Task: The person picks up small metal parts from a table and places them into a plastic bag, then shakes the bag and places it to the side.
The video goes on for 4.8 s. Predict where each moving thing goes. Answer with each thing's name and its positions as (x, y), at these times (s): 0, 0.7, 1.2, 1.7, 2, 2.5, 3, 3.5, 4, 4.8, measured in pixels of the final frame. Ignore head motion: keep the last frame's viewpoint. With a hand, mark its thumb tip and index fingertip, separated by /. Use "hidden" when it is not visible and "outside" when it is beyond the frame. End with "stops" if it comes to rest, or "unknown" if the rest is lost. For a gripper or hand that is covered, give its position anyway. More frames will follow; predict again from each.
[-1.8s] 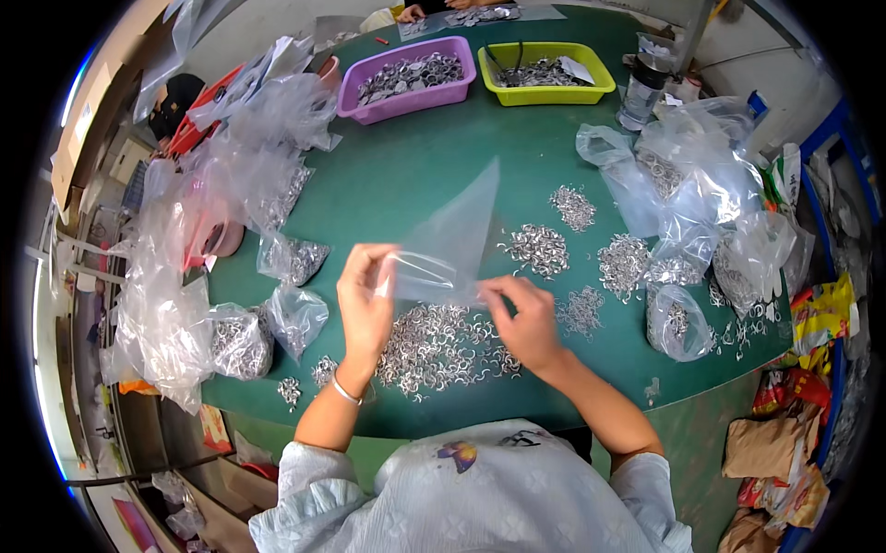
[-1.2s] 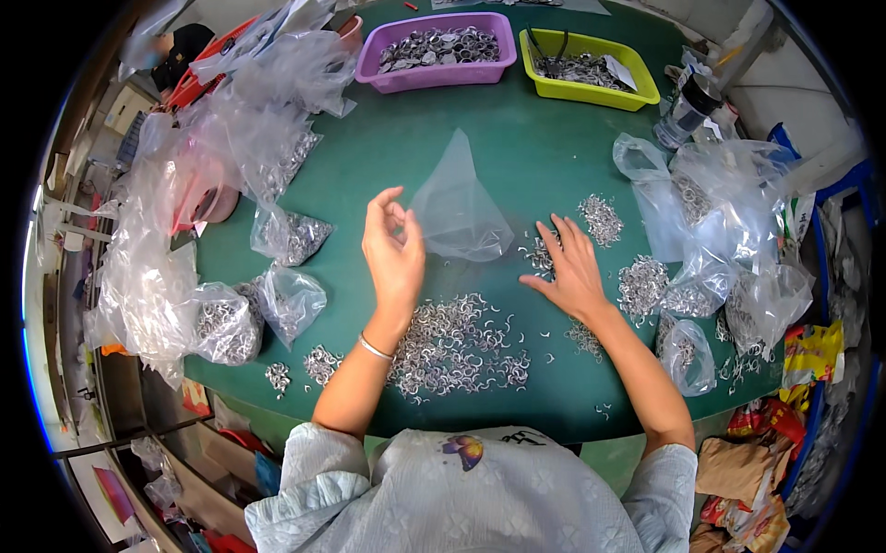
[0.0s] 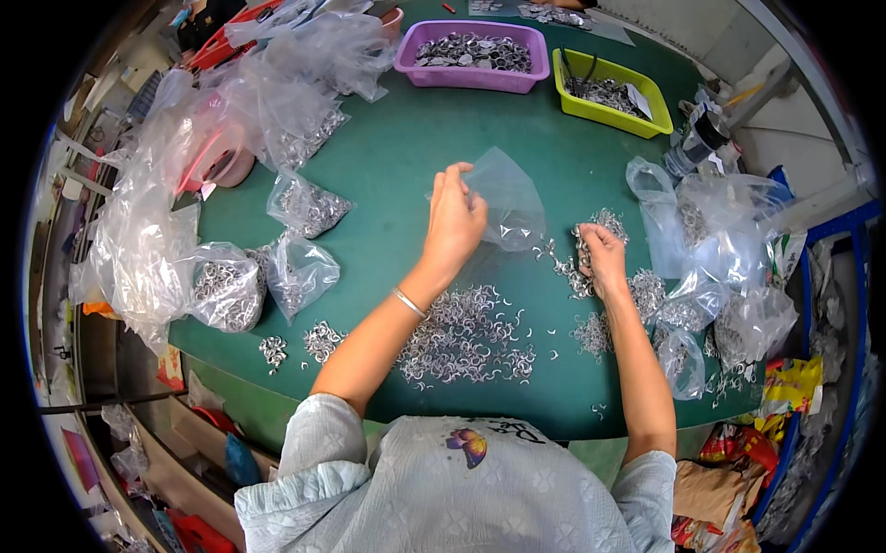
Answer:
clear flat plastic bag: (503, 203) (526, 206) (517, 152) (543, 169) (540, 161) (573, 180) (585, 186) (579, 193) (566, 191) (566, 191)
handful of curved silver metal parts: (587, 252) (556, 265) (537, 203) (520, 187) (515, 182) hidden hidden hidden (520, 191) (520, 191)
left hand: (471, 196)/(467, 168) (502, 202)/(497, 176) (534, 187)/(542, 179) (539, 126)/(548, 126) (516, 122)/(523, 119) (554, 155)/(547, 134) (574, 175)/(566, 148) (558, 186)/(550, 163) (544, 263)/(558, 241) (583, 296)/(596, 279)
right hand: (580, 226)/(576, 230) (557, 228)/(545, 242) (533, 181)/(517, 171) (540, 156)/(545, 159) (576, 170)/(578, 167) (544, 232)/(552, 232) (542, 239)/(552, 238) (593, 240)/(601, 241) (625, 256)/(627, 254) (617, 260)/(620, 259)

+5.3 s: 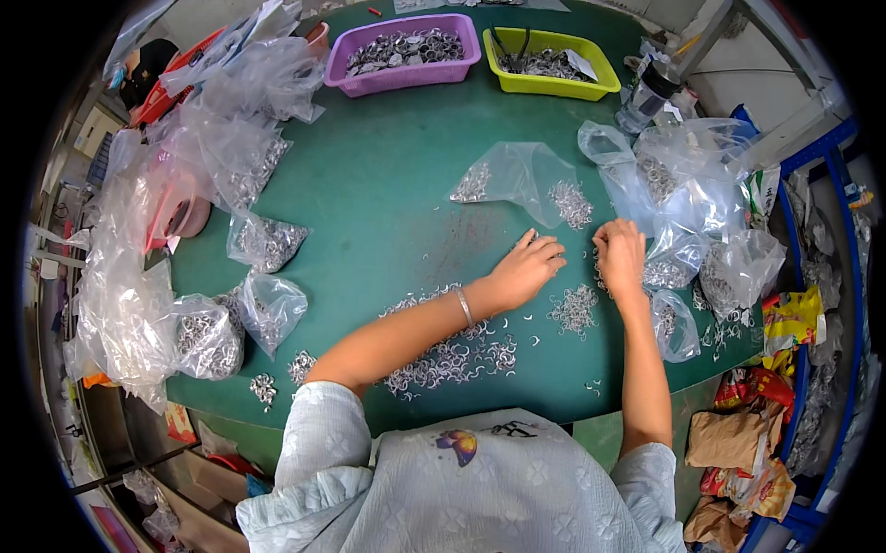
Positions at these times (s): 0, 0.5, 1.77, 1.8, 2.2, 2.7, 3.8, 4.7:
handful of curved silver metal parts: hidden (548, 263) (536, 245) (535, 244) (510, 252) (489, 252) (510, 280) (520, 299)
left hand: (551, 277)/(561, 263) (540, 279)/(553, 244) (529, 241)/(535, 233) (530, 240)/(536, 234) (501, 219)/(521, 230) (496, 228)/(494, 242) (515, 257)/(539, 277) (531, 272)/(542, 286)
right hand: (597, 242)/(600, 239) (559, 272)/(562, 249) (540, 243)/(543, 241) (539, 241)/(542, 240) (512, 248)/(516, 239) (551, 257)/(549, 243) (553, 247)/(551, 237) (545, 260)/(523, 269)

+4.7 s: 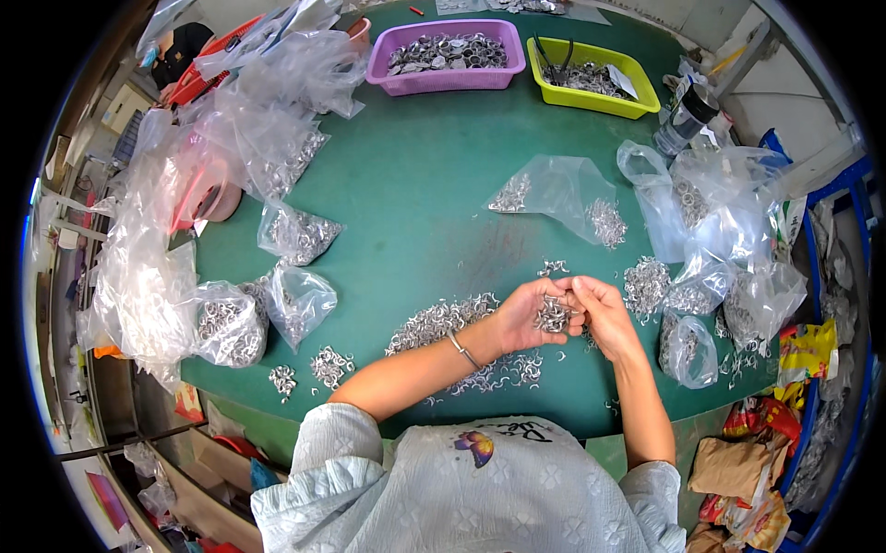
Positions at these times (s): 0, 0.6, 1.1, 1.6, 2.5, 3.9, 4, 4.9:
handful of curved silver metal parts: (551, 315) (541, 317) (536, 320) (535, 330) (528, 341) stops
left hand: (562, 288)/(572, 304) (558, 288)/(558, 301) (550, 293)/(560, 293) (552, 295)/(567, 304) (545, 305)/(558, 312) (540, 313)/(553, 308) stops
right hand: (577, 278)/(554, 284) (583, 282)/(587, 271) (589, 280)/(588, 281) (592, 305)/(580, 297) (607, 251)/(607, 240) (546, 278)/(548, 271) (549, 276)/(552, 270) (542, 275)/(546, 268)

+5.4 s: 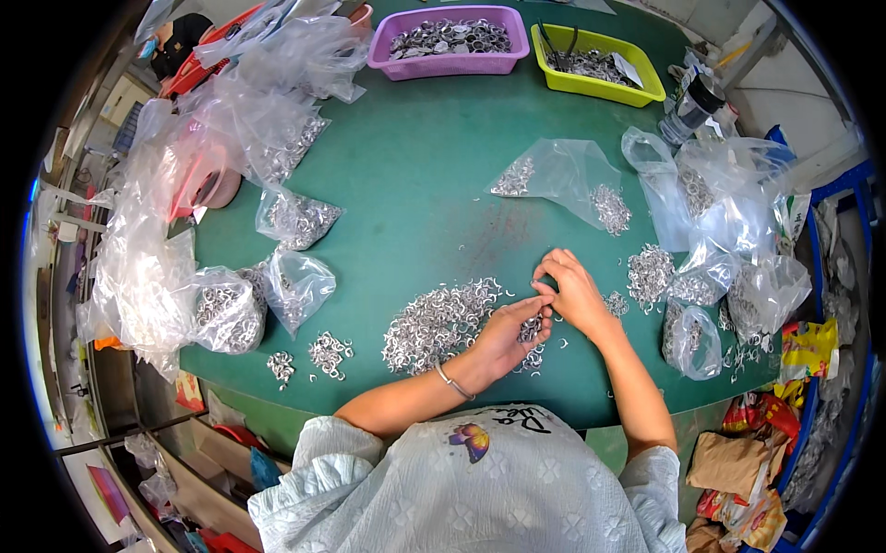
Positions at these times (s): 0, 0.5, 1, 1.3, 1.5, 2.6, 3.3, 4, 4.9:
clear flat plastic bag: (561, 174) (561, 174) (551, 173) (549, 173) (556, 168) (560, 230) (582, 119) (646, 143) (624, 115)
handful of curved silver metal parts: (530, 328) (536, 312) (590, 195) hidden hidden hidden hidden hidden hidden
left hand: (538, 301)/(550, 302) (539, 285)/(554, 284) (584, 169)/(580, 166) (591, 165)/(546, 137) (571, 167)/(570, 140) (532, 235)/(546, 241) (492, 72)/(490, 60) (414, 276)/(424, 261) (426, 304)/(433, 291)
right hand: (538, 286)/(541, 273) (601, 226)/(609, 216) (610, 200)/(608, 204) (608, 196)/(604, 204) (601, 182)/(596, 191) (576, 251)/(564, 246) (620, 137)/(584, 142) (646, 164)/(641, 161) (603, 149)/(613, 140)

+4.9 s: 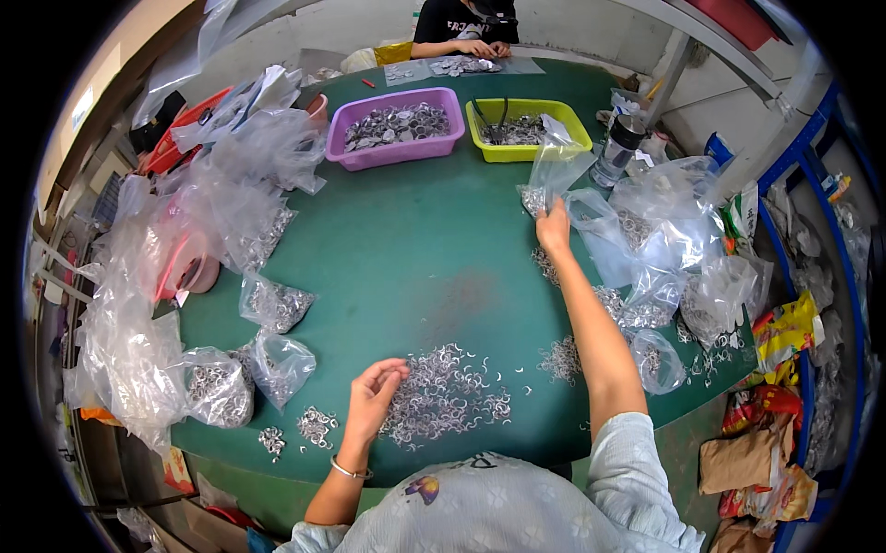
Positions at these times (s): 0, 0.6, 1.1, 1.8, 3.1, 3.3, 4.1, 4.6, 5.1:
clear plastic bag with rolled rim: (594, 221) (597, 222) (582, 241) (519, 304) (504, 292) (504, 292) (504, 292) (504, 292) (506, 282)
bunch of thin grey metal parts: (562, 359) (562, 359) (562, 359) (562, 359) (556, 358) (554, 358) (541, 364) (506, 354) (506, 298)
left hand: (398, 373)/(403, 361) (412, 379)/(416, 365) (465, 352)/(458, 321) (496, 316)/(485, 290) (548, 359)/(554, 345) (549, 350)/(551, 336) (550, 345)/(555, 354) (509, 331)/(523, 331) (497, 287)/(501, 268)
right hand: (542, 208)/(550, 198) (605, 221)/(604, 219) (589, 265)/(588, 258) (570, 347)/(572, 327) (558, 368)/(561, 354) (565, 360)/(566, 348) (582, 372)/(587, 346) (567, 373)/(575, 348) (527, 298)/(533, 311)

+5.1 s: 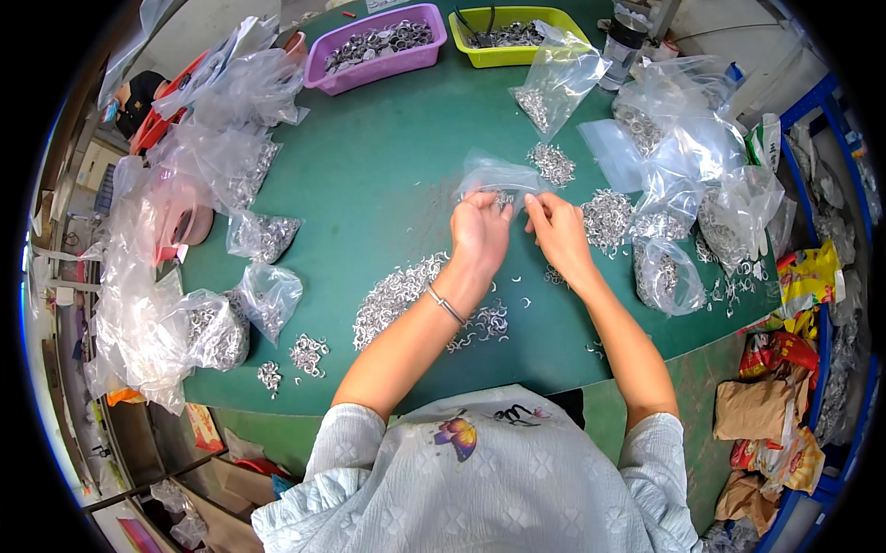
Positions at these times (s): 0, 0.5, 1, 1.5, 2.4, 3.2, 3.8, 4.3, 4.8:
small cluster of thin grey metal parts: (555, 276) (555, 276) (567, 272) (567, 276) (564, 277) (566, 289) (543, 285) (534, 339) (539, 341)
left hand: (489, 190)/(495, 171) (489, 207)/(486, 189) (553, 284)/(556, 245) (556, 230)/(572, 208) (550, 292)/(559, 259) (550, 298)/(563, 273) (539, 424)/(553, 418) (531, 364)/(563, 378) (533, 392)/(541, 382)
right hand: (524, 202)/(532, 217) (576, 228)/(572, 214) (586, 287)/(584, 261) (589, 277)/(589, 261) (572, 296)/(584, 259) (588, 279)/(585, 266) (550, 281)/(546, 269) (540, 341)/(534, 332) (550, 342)/(547, 315)

